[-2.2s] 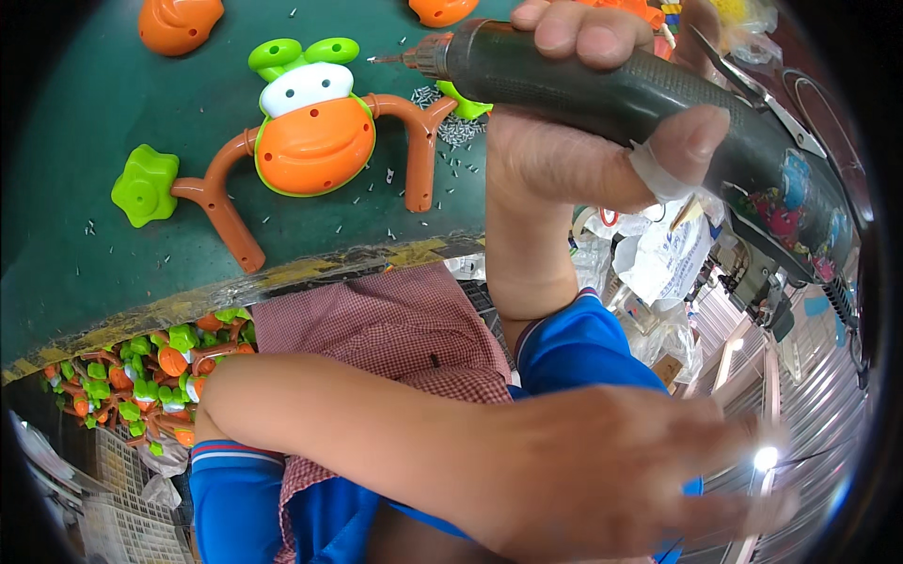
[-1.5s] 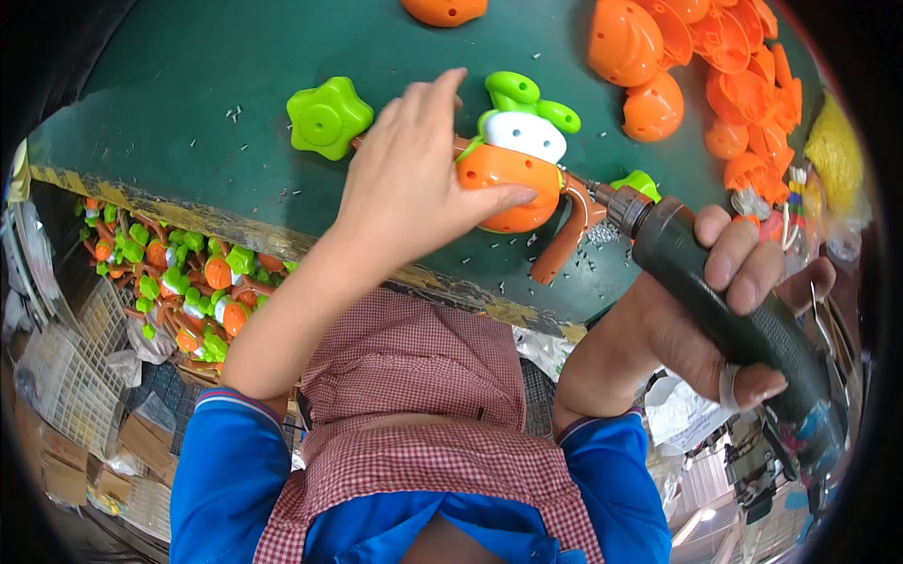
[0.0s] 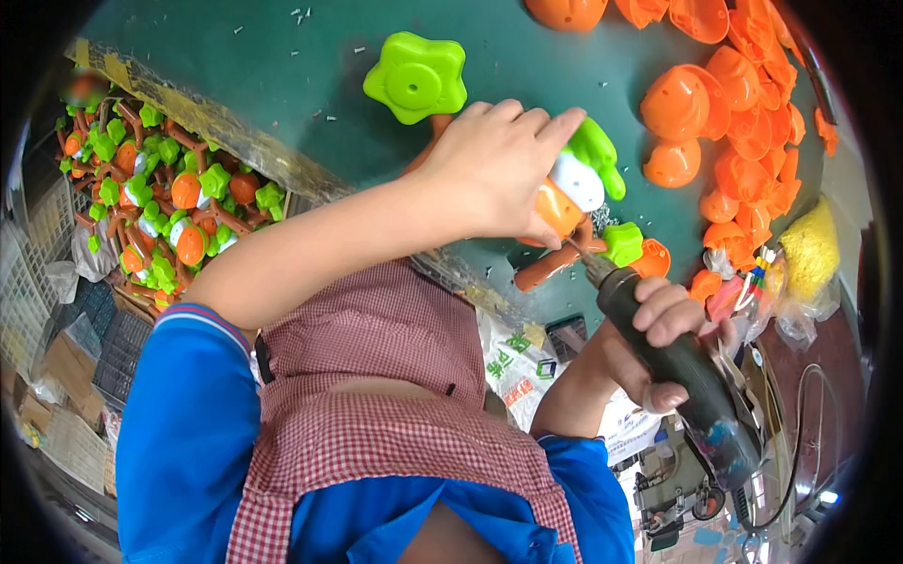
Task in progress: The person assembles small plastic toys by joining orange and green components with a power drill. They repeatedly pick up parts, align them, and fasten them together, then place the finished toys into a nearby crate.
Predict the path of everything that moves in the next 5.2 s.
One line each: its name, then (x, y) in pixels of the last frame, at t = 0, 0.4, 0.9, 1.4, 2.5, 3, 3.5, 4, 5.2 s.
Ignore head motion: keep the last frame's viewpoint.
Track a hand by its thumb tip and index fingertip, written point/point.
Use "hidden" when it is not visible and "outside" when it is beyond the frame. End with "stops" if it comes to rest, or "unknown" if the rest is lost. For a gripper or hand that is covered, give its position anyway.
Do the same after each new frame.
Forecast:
black electric screwdriver: (677, 364) (612, 358) (640, 384) (652, 397) (686, 345) (720, 352) (718, 361) (673, 402) (634, 409)
left hand: (561, 220)/(567, 104) (560, 175)/(554, 98) (514, 270)/(523, 259) (515, 272)/(528, 263) (551, 230)/(574, 202) (551, 232)/(579, 200) (599, 236)/(606, 210) (533, 259)/(563, 232) (528, 215)/(586, 175)
right hand: (676, 434)/(747, 317) (591, 378)/(647, 296) (642, 450)/(713, 350) (647, 465)/(729, 369) (639, 368)/(697, 290) (703, 407)/(765, 292) (723, 432)/(787, 331) (641, 464)/(732, 358) (610, 435)/(694, 321)

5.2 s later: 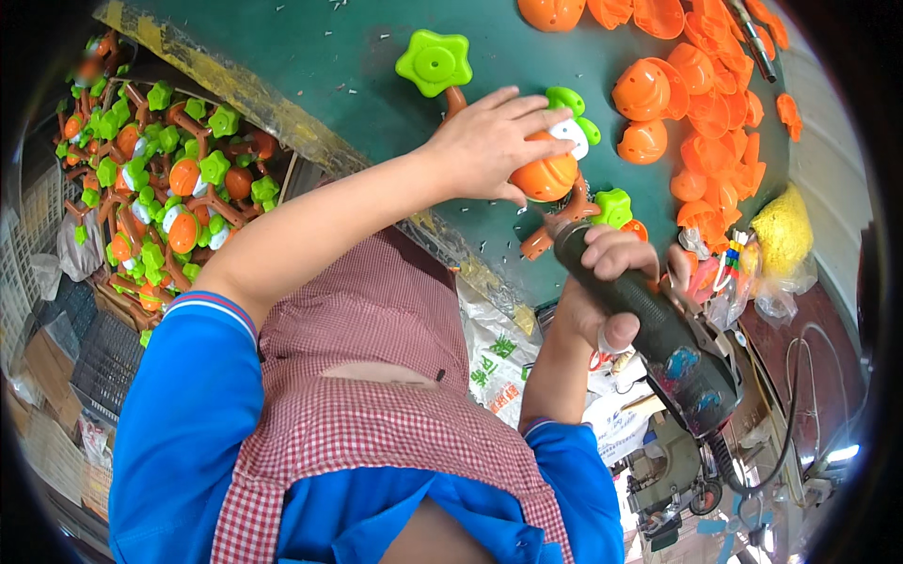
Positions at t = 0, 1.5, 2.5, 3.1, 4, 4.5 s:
orange and green toy with brown handlebars: (545, 162) (549, 157) (544, 161) (553, 75) (153, 298) (122, 244)
black electric screwdriver: (642, 317) (682, 277) (714, 199) (716, 372) (681, 341) (654, 318)
left hand: (519, 185)/(570, 144) (542, 189)/(548, 102) (534, 193)/(540, 121) outside/(504, 35) (149, 307)/(160, 295) (207, 109)/(207, 87)
right hand: (627, 335)/(678, 239) (664, 336)/(712, 205) (614, 197)/(635, 98) (718, 314)/(709, 312) (673, 278)/(678, 287) (469, 107)/(472, 92)

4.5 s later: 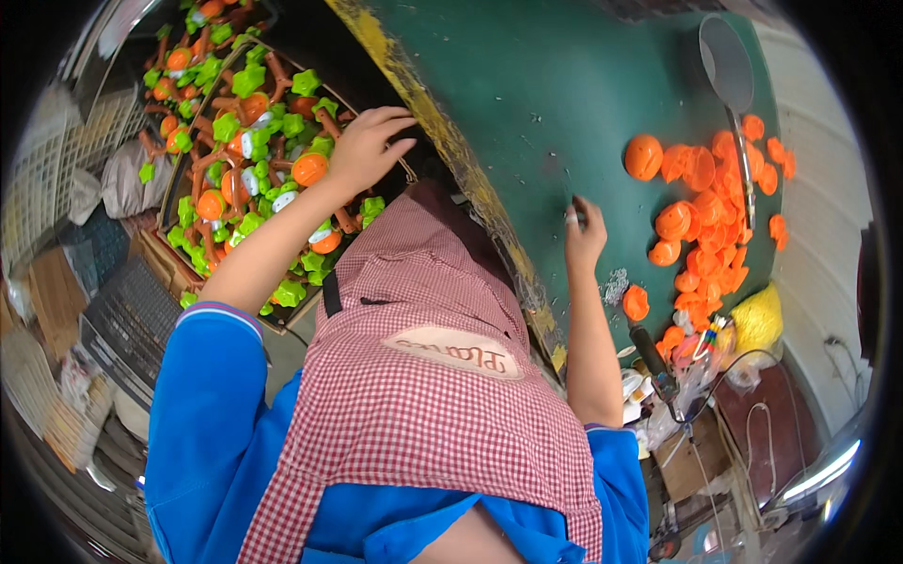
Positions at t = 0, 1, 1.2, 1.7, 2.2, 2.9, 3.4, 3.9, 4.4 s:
handful of small silver screws: hidden hidden hidden hidden (484, 158) (508, 174) (496, 198) (519, 229) (533, 252)
left hand: (411, 140)/(413, 120) (492, 107)/(492, 96) (492, 105)/(492, 96) (501, 118)/(510, 122) (481, 124)/(506, 148) (491, 122)/(525, 160) (504, 168)/(514, 189) (533, 205)/(533, 219) (545, 222)/(545, 240)
right hand: (573, 208)/(577, 198) (534, 123)/(537, 110) (535, 125)/(534, 114) (542, 140)/(543, 130) (544, 177)/(547, 173) (546, 184)/(554, 168) (575, 315)/(578, 313) (576, 268)/(582, 266) (550, 272)/(561, 262)

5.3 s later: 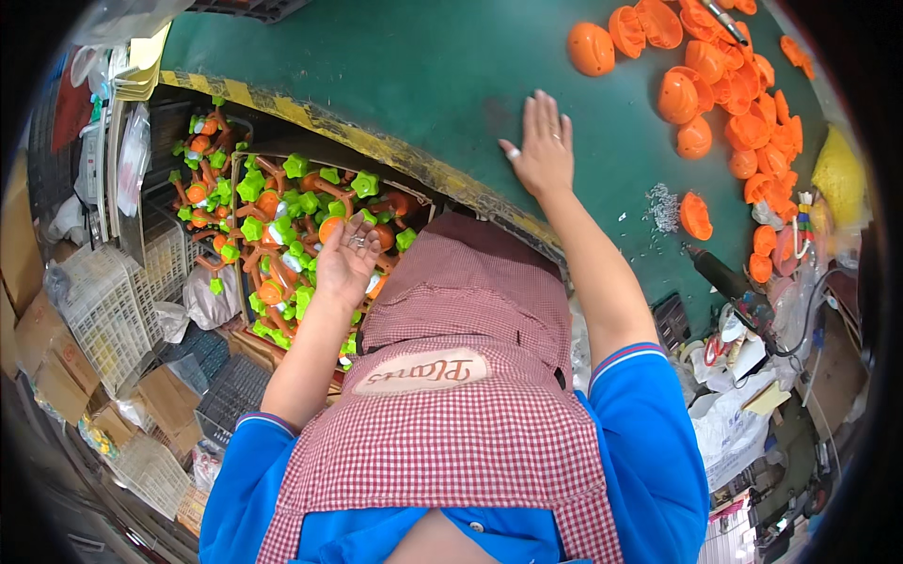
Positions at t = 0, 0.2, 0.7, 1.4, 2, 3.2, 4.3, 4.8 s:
handful of small silver screws: (358, 243) (357, 239) (354, 248) (310, 173) hidden hidden hidden hidden
gray metal ladle: (722, 17) (722, 17) (722, 17) (722, 17) hidden hidden outside hidden
left hand: (339, 222)/(361, 216) (335, 218)/(355, 210) (322, 240)/(341, 228) (284, 165)/(305, 147) (126, 79)/(131, 65) unknown
right hand: (498, 139)/(527, 97) (586, 163)/(623, 140) (579, 123)/(609, 91) (583, 127)/(614, 97) unknown

